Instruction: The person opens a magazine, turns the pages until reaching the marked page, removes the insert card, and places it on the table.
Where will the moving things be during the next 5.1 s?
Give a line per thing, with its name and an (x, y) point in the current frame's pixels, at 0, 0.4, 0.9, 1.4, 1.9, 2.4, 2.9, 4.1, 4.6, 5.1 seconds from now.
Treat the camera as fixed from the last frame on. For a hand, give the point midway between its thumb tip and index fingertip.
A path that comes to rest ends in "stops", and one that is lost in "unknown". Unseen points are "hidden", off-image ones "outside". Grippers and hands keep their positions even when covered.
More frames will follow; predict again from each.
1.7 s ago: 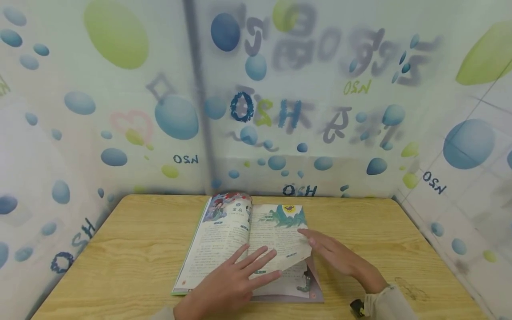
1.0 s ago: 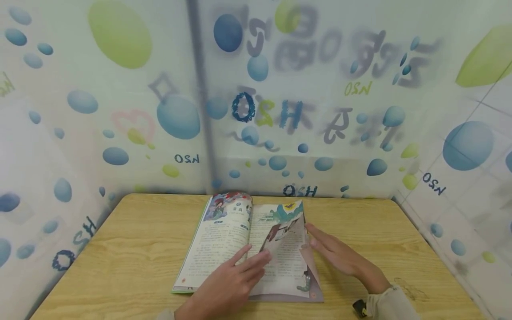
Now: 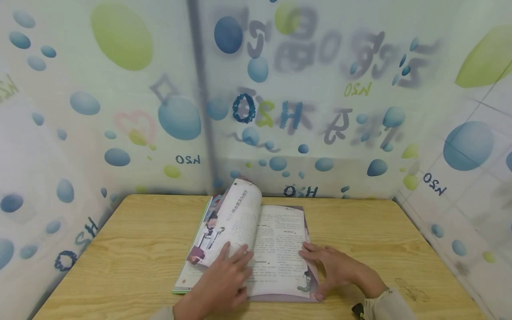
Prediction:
left hand: (243, 281) (244, 282) (247, 284) (248, 286) (249, 277) (264, 284) (258, 287) (248, 277) (247, 279) (244, 284)
right hand: (301, 274) (301, 274) (299, 270) (296, 262) (296, 252) (297, 237) (304, 238) (300, 274) (299, 273) unknown

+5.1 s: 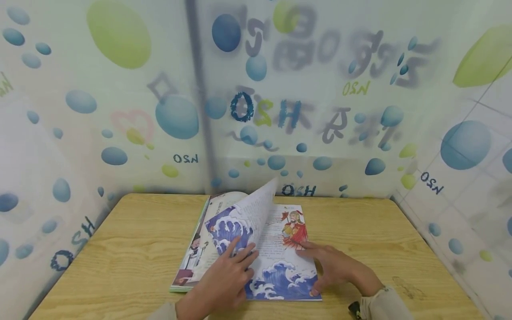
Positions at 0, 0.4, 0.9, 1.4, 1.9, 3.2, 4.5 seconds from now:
left hand: (242, 283) (242, 278) (243, 276) (244, 282) (244, 283) (254, 270) (242, 274)

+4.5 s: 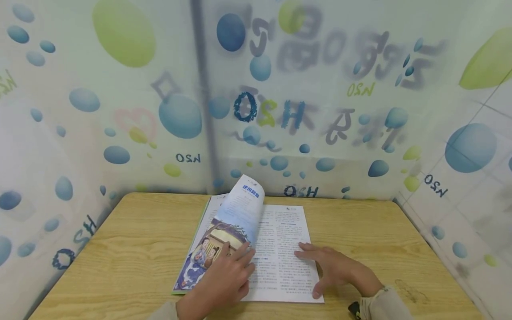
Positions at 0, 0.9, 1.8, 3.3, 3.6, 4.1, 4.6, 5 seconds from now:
left hand: (244, 275) (242, 275) (249, 285) (260, 272) (249, 278) (245, 279) (244, 276) (244, 273)

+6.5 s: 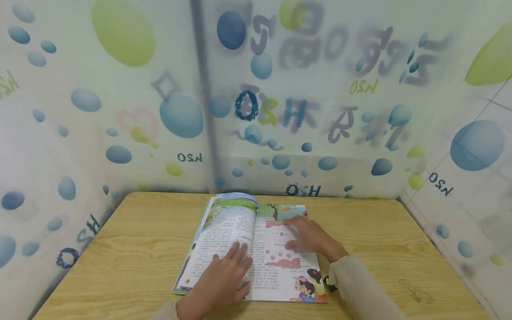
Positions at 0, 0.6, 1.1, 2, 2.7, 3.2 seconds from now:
pink and white insert card: (282, 244) (283, 244) (284, 244) (297, 240) (336, 246) (362, 258)
right hand: (280, 234) (284, 236) (287, 232) (306, 224) (346, 228) (363, 236)

